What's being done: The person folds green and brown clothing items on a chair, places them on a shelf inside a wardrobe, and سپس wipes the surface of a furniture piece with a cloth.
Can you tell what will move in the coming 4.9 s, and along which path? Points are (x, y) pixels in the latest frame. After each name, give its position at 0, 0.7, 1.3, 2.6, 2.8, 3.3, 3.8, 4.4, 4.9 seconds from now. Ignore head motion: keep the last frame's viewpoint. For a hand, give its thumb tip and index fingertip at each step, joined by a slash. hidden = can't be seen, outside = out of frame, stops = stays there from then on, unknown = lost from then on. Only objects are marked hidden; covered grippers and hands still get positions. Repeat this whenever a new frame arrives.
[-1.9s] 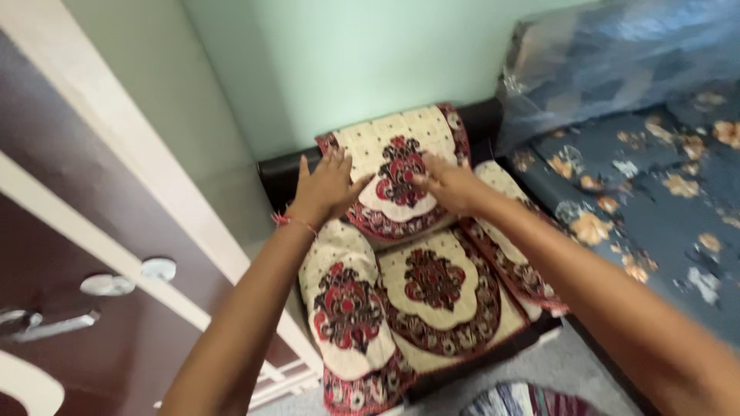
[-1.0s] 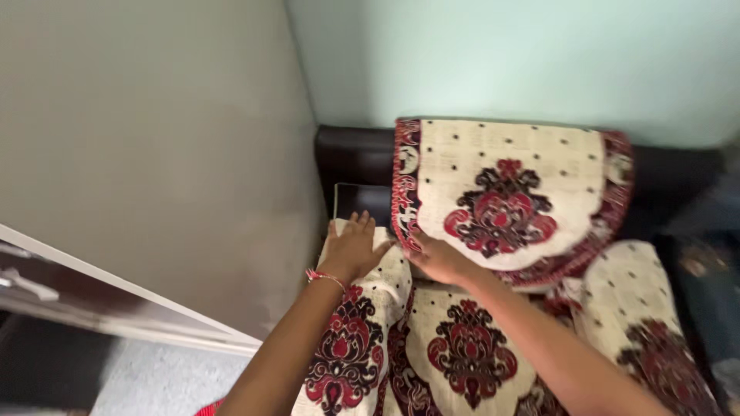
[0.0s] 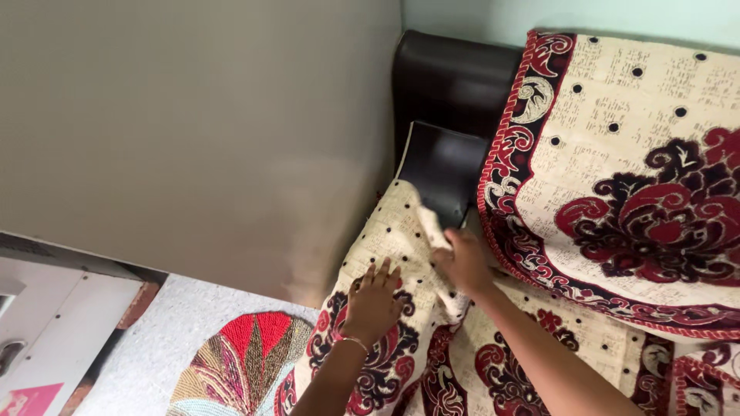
cream and maroon patterned armrest cover: (379, 295) outside outside outside outside outside outside outside outside
left hand: (401, 303)/(396, 267) outside outside outside outside outside outside outside outside
right hand: (434, 250)/(446, 239) outside outside outside outside outside outside outside outside

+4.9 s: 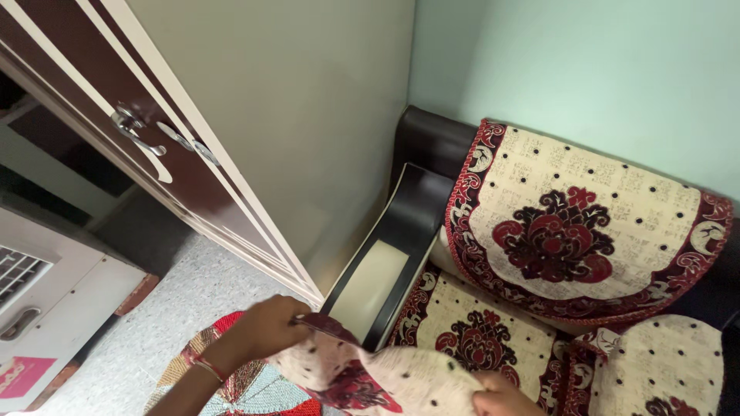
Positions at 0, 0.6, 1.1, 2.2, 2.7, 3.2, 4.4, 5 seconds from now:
cream and maroon patterned armrest cover: (370, 379) (478, 361) (481, 344) (425, 318) stops
left hand: (306, 333)/(305, 324) (459, 348)/(459, 332) (459, 331)/(464, 300) outside/(165, 405) outside outside outside outside
right hand: (471, 400)/(456, 389) (504, 373)/(503, 375) (507, 359)/(509, 353) (292, 372)/(285, 339) outside outside outside outside

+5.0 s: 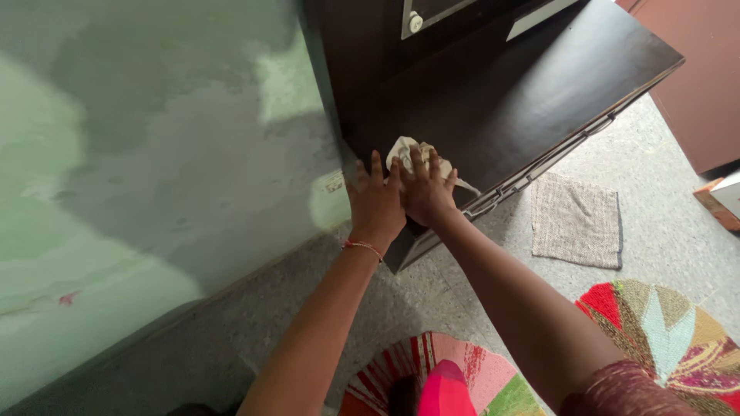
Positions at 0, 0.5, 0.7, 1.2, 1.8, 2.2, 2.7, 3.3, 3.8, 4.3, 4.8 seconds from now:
small off-white wiping cloth: (414, 159) (402, 161) (390, 145) (390, 172) (533, 240) (734, 408) outside outside outside outside outside
left hand: (396, 196)/(394, 162) (391, 191)/(387, 152) (377, 168)/(371, 129) (363, 193)/(360, 147) (448, 226)/(474, 183) (571, 317)/(622, 289) outside outside outside outside outside
right hand: (397, 188)/(398, 154) (401, 185)/(387, 162) (395, 168)/(379, 142) (393, 184)/(375, 165) (493, 231)/(484, 213) (628, 338)/(623, 315) outside outside outside outside outside

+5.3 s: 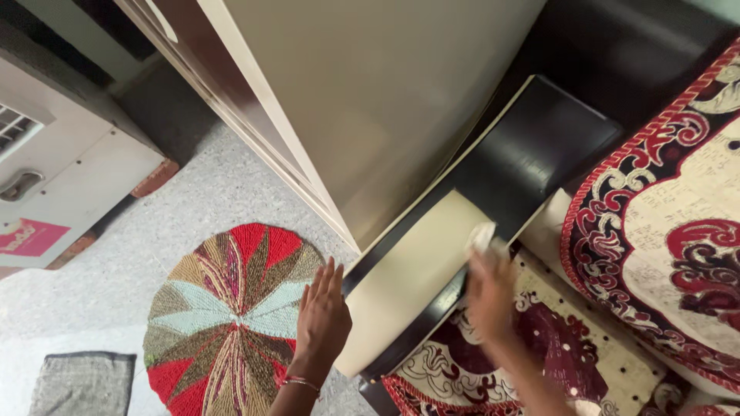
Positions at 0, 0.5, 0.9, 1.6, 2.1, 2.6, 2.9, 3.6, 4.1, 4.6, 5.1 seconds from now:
small off-white wiping cloth: (483, 239) (398, 270) (470, 151) (322, 310) (326, 296) (366, 257) (317, 322) (468, 258) (379, 368) (365, 388) (433, 293)
left hand: (334, 301)/(336, 269) (354, 300)/(348, 268) (380, 321)/(361, 279) (307, 366)/(275, 325) (306, 353)/(295, 313) (322, 340)/(314, 303) (300, 346)/(287, 314) (349, 354)/(345, 308) (352, 353)/(352, 301) (356, 347)/(354, 305) (364, 354)/(367, 333)
right hand: (473, 275)/(471, 246) (417, 304)/(408, 291) (472, 178)/(466, 166) (322, 350)/(324, 333) (334, 315)/(324, 316) (360, 282)/(355, 275) (315, 351)/(316, 347) (463, 280)/(458, 254) (379, 385)/(370, 376) (379, 402)/(368, 393) (443, 290)/(442, 273)

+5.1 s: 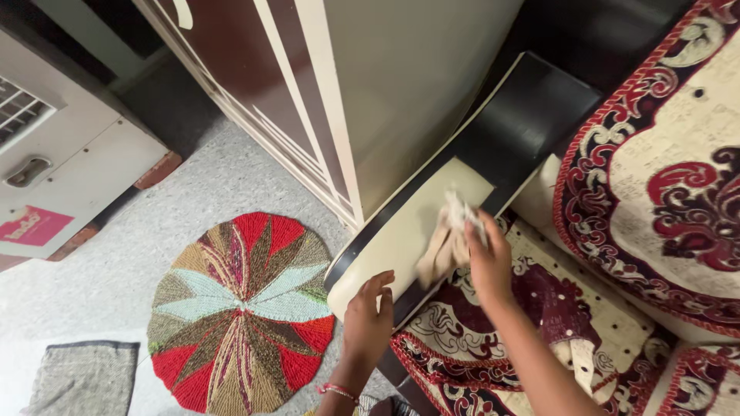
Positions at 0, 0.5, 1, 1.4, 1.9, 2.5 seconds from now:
small off-white wiping cloth: (451, 235) (386, 198) (344, 282) (390, 313) (407, 294) outside
left hand: (387, 292)/(389, 275) (358, 300)/(354, 283) (355, 301)/(355, 287) (367, 300)/(357, 262) (351, 353)/(328, 298) outside
right hand: (462, 229)/(458, 218) (380, 222)/(387, 201) (340, 309)/(335, 308) (412, 327)/(389, 318) (440, 317)/(407, 301) outside

